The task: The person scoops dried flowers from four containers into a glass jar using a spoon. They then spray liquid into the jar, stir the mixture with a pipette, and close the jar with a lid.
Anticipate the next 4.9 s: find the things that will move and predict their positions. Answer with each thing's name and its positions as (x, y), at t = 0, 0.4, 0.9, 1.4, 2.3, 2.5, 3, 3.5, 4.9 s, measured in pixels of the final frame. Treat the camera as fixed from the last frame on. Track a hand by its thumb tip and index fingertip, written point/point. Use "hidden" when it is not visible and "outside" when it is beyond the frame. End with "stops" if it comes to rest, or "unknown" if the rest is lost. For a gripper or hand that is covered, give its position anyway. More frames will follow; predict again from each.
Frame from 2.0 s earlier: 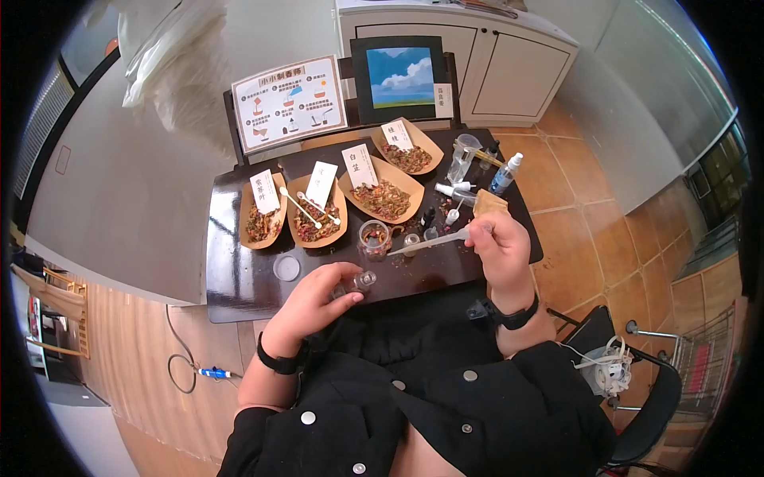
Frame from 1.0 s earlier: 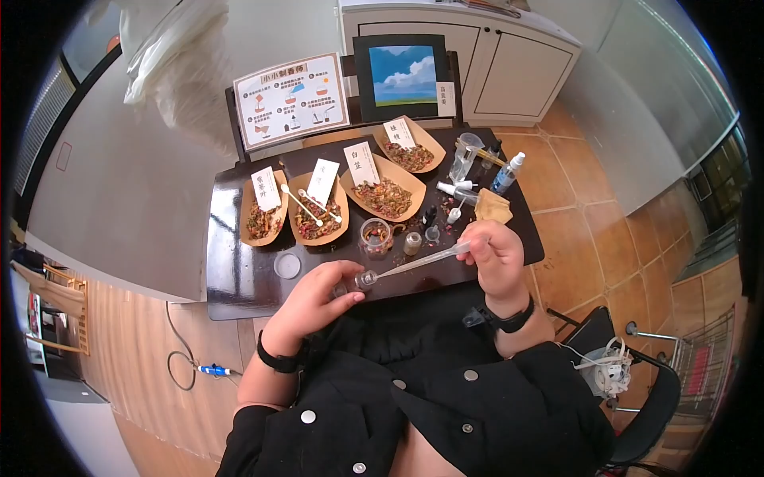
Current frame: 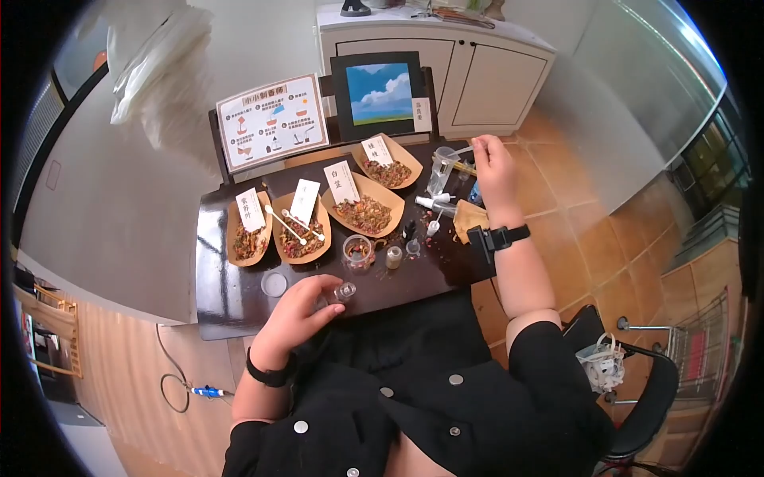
small clear spray bottle: (337, 295) (336, 295) (336, 295) (338, 295) (342, 295) (341, 295) (346, 296) (341, 300) (345, 315)
white spray nozzle with tube: (433, 227) (433, 227) (433, 227) (433, 227) (438, 225) (435, 225) (401, 267) (415, 296) (368, 311)
left hand: (341, 309)/(338, 283) (340, 310)/(337, 284) (339, 309)/(337, 283) (342, 311)/(339, 284) (345, 311)/(342, 285) (343, 311)/(341, 286) (350, 312)/(347, 286) (344, 315)/(340, 288) (352, 320)/(356, 297)
right hand: (477, 141)/(480, 142) (460, 142)/(464, 143) (450, 171)/(454, 168) (420, 243)/(421, 236) (427, 227)/(441, 212) (424, 233)/(432, 221) (403, 281)/(399, 252) (410, 306)/(402, 287) (366, 327)/(375, 306)

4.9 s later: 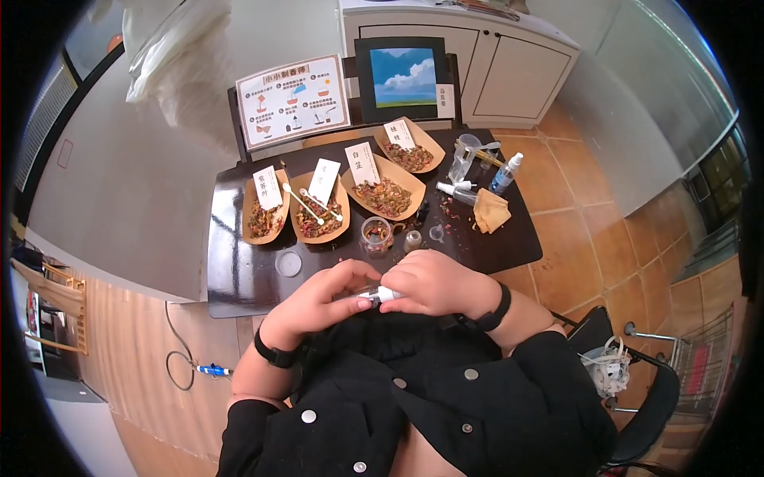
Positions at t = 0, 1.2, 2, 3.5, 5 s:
small clear spray bottle: (362, 297) (379, 288) (376, 284) (450, 214) (451, 211)
white spray nozzle with tube: (388, 293) (404, 284) (407, 276) (459, 198) (458, 200)
left hand: (369, 303)/(374, 279) (390, 305)/(391, 266) (389, 302)/(385, 270) (372, 287)/(379, 261) (375, 273)/(377, 243)
right hand: (384, 311)/(393, 289) (399, 282)/(387, 258) (396, 286)/(391, 264) (451, 205)/(457, 200) (428, 244)/(425, 226)

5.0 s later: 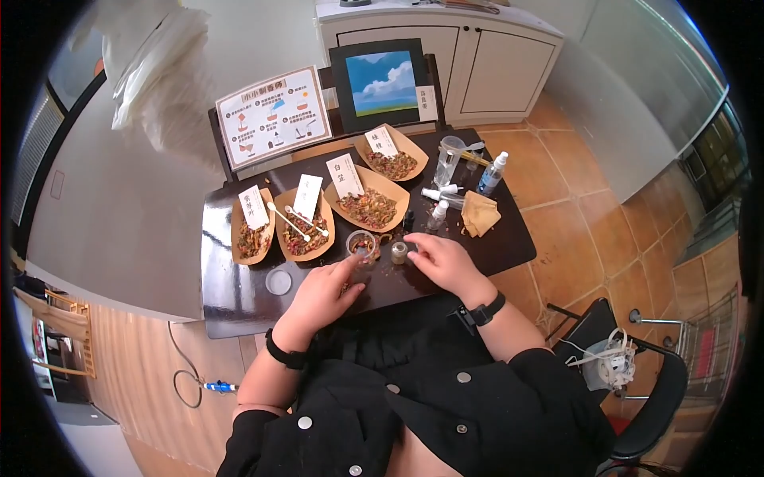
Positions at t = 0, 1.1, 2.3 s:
clear jar of dried flowers: (362, 249) (339, 268) (343, 262)
left hand: (361, 288)/(361, 258) (341, 287)/(322, 279) (307, 261)/(300, 247)
right hand: (413, 256)/(409, 238) (399, 258)/(400, 228) (551, 270)/(554, 264)

